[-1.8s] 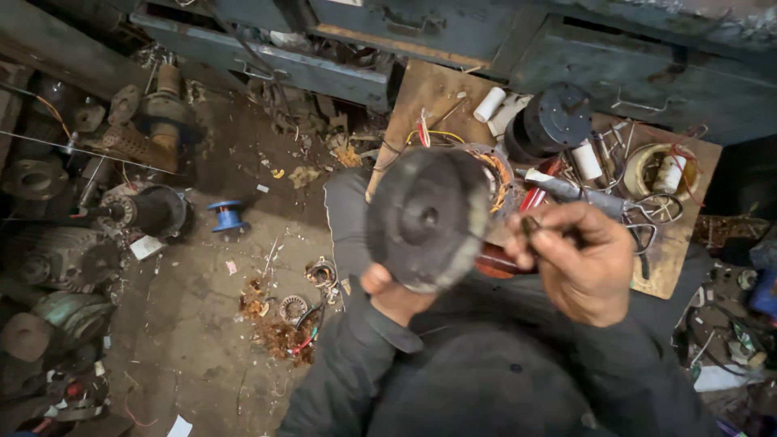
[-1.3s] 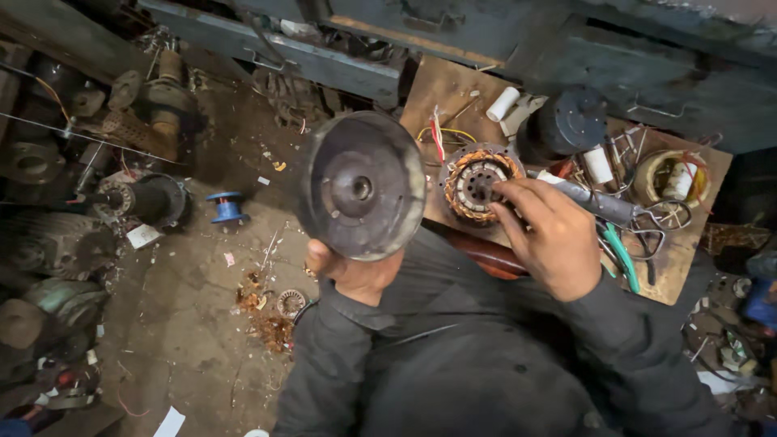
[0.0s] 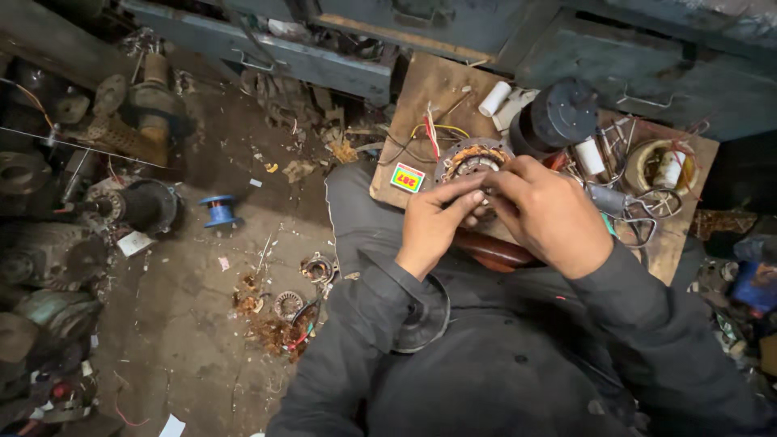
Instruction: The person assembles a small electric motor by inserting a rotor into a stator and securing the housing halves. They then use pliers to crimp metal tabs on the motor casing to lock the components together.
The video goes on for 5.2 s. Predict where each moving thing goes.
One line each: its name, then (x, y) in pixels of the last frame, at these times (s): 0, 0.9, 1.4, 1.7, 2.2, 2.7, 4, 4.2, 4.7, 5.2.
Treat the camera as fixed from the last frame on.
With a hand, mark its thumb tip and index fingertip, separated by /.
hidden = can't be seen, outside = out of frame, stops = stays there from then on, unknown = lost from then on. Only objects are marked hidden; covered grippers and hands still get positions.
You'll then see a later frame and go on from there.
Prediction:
black motor end cover: (422, 316) (422, 316) (422, 316) (422, 316) (412, 309) (504, 185) (497, 191) (497, 194) (486, 181) (489, 201)
small metal washer: (486, 188) (507, 202) (557, 223) (549, 227) (547, 228) (547, 228) (547, 228) (547, 228) (547, 228) hidden
left hand: (478, 195)/(484, 176) (485, 198)/(494, 177) (472, 193)/(471, 174) (473, 203)/(465, 176) (393, 271)/(390, 264) (430, 188)/(440, 171) (476, 175)/(473, 141) (473, 169)/(476, 138) (468, 170)/(459, 141) (487, 203)/(439, 173)
right hand: (492, 201)/(488, 178) (514, 220)/(514, 195) (554, 239)/(561, 221) (551, 231)/(555, 220) (492, 305)/(484, 272) (540, 169)/(529, 150) (519, 192)/(523, 140) (519, 185)/(524, 137) (497, 188)/(510, 145) (519, 205)/(532, 169)

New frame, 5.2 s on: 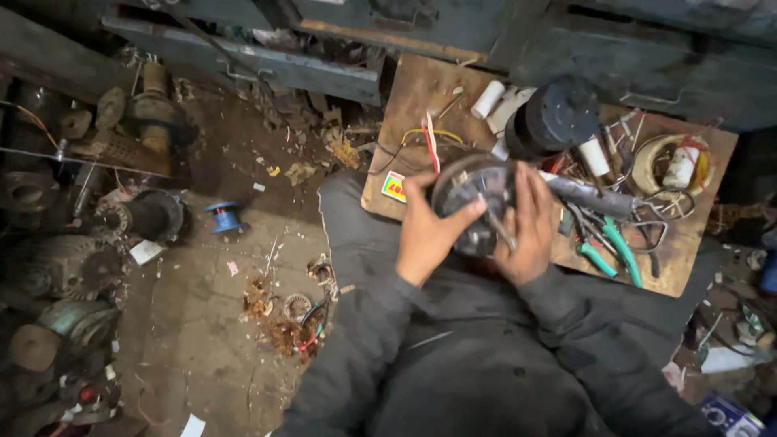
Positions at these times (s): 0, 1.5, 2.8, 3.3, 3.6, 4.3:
black motor end cover: (478, 209) (505, 225) (581, 314) (598, 325) (588, 321) (586, 290)
motor body with copper-wound stator: (459, 182) (460, 209) (547, 237) (569, 231) (573, 226) (577, 212)
left hand: (479, 208)/(428, 176) (470, 254)/(425, 203) (480, 265)/(547, 221) (474, 264)/(559, 236) (461, 260)/(553, 252) (457, 260)/(532, 235)
right hand: (512, 210)/(523, 172) (471, 269)/(535, 195) (510, 358)/(627, 320) (516, 365)/(647, 340) (515, 356)/(635, 342) (521, 347)/(638, 294)

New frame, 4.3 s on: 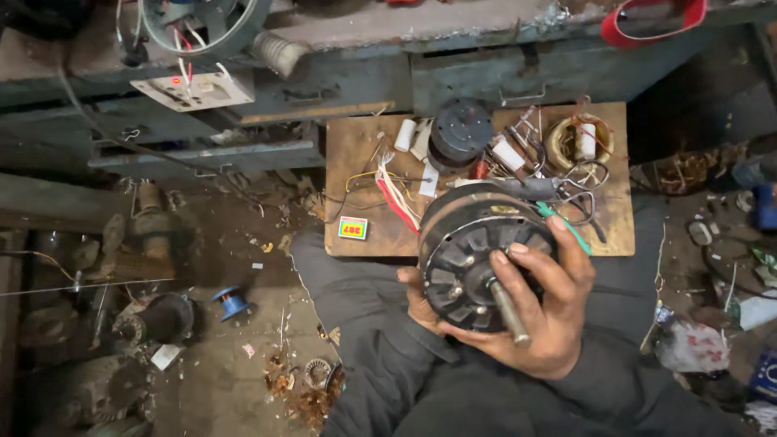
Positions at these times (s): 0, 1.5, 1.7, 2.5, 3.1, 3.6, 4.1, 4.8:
black motor end cover: (488, 269) (489, 281) (487, 282) (458, 309) (433, 252) (431, 238) (426, 235) (426, 227)
motor body with copper-wound stator: (474, 209) (475, 216) (475, 215) (456, 258) (404, 233) (405, 223) (403, 217) (402, 215)
left hand: (398, 276)/(468, 238) (409, 273)/(492, 251) (407, 274)/(488, 251) (385, 313)/(436, 274) (435, 270)/(385, 232) (436, 253)/(375, 219) (434, 252)/(370, 218) (433, 247)/(376, 209)
right hand: (441, 330)/(497, 259) (455, 334)/(506, 280) (450, 330)/(503, 278) (490, 325)/(496, 253) (476, 260)/(485, 228) (455, 248)/(455, 266) (453, 243)/(447, 263) (460, 244)/(464, 233)

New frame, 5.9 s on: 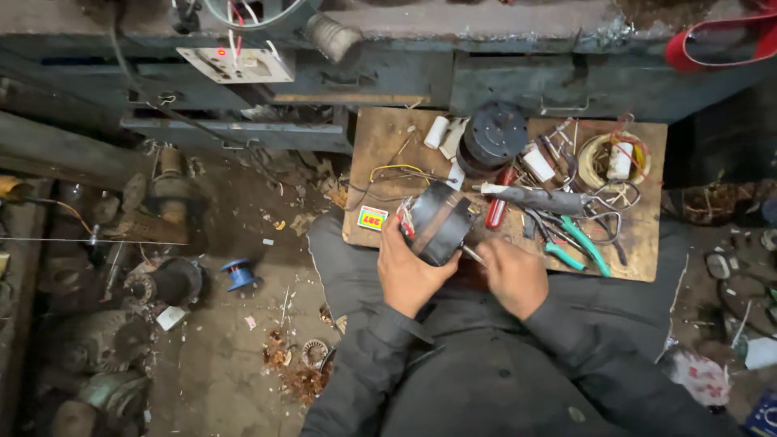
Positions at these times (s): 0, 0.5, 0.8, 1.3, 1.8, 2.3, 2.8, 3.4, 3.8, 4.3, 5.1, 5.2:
motor body with copper-wound stator: (426, 215) (420, 228) (419, 229) (417, 228) (421, 219) (425, 211) stops
long thin bolt: (419, 177) (419, 177) (419, 177) (440, 183) (466, 243) (435, 269) (441, 258) (442, 261) (438, 260) (442, 270) (490, 282) (505, 262)
yellow wire: (398, 166) (398, 166) (398, 166) (400, 170) (549, 139) stops
left hand: (456, 254)/(399, 215) (450, 266)/(395, 223) (451, 265)/(395, 225) (449, 265)/(394, 226) (448, 273)/(370, 246) (420, 281)/(406, 253) (420, 257)/(413, 247) (440, 266)/(424, 263) (452, 263)/(451, 252) (458, 259)/(438, 261) (491, 302)/(484, 271) (470, 280)/(446, 251)
right hand: (480, 252)/(487, 248) (482, 247)/(484, 253) (472, 198)/(459, 180) (464, 189)/(466, 189) (474, 275)/(485, 268) (451, 287)/(459, 278) (451, 278)/(462, 275) (465, 288)/(478, 283) (471, 283)/(482, 275) (479, 287)/(486, 284) (508, 280)/(513, 275) (536, 256)/(534, 255)

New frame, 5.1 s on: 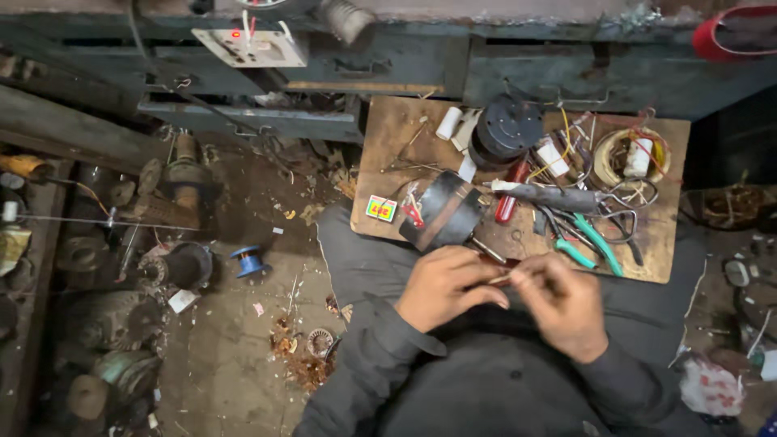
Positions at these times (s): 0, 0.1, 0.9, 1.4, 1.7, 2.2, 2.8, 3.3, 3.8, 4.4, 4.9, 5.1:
black motor end cover: (460, 221) (460, 221) (462, 223) (463, 224) (462, 224) (459, 223) (469, 230) (421, 217) (415, 194) (414, 200) stops
long thin bolt: (500, 279) (515, 259) (503, 239) (489, 243) (483, 238) (480, 234) hidden hidden hidden hidden hidden hidden
left hand: (500, 299)/(495, 268) (480, 276)/(456, 246) (464, 251)/(414, 201) (465, 250)/(415, 200) (465, 250)/(413, 198) (466, 248)/(410, 194) (472, 250)/(405, 193) (396, 226)/(392, 167) (458, 218)/(401, 163) (454, 231)/(401, 173) stops
right hand: (519, 278)/(524, 272) (549, 254)/(547, 253) (540, 245)/(536, 244) (509, 259)/(516, 250) (495, 251)/(501, 244) (491, 243)/(497, 238) (486, 236)/(505, 239) (509, 247)/(503, 243) (502, 215)/(496, 218) (473, 211)/(477, 199) (473, 206)/(475, 207) (470, 204)/(469, 211)

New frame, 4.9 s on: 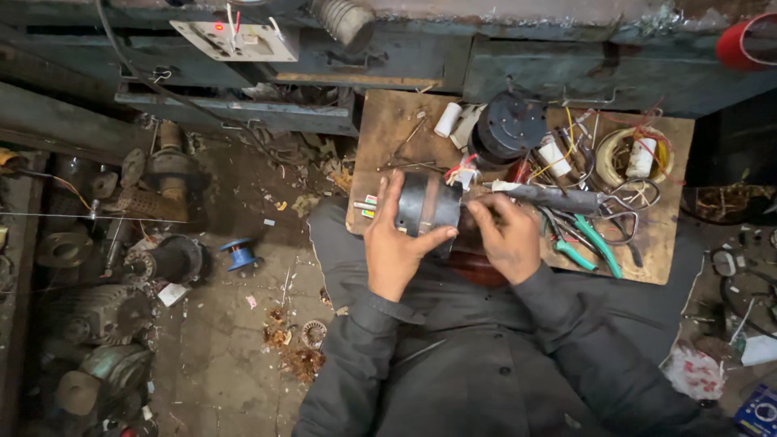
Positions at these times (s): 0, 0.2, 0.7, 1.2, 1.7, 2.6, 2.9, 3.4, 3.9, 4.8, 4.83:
right hand: (474, 206)/(475, 206) (471, 203)/(469, 210) (470, 210)/(472, 200) (473, 202)/(465, 212) (477, 212)/(479, 199) (475, 212)/(476, 202) (478, 206)/(481, 209) (472, 210)/(476, 201) (479, 200)/(475, 217) (489, 215)/(481, 200) (484, 217)/(477, 198)

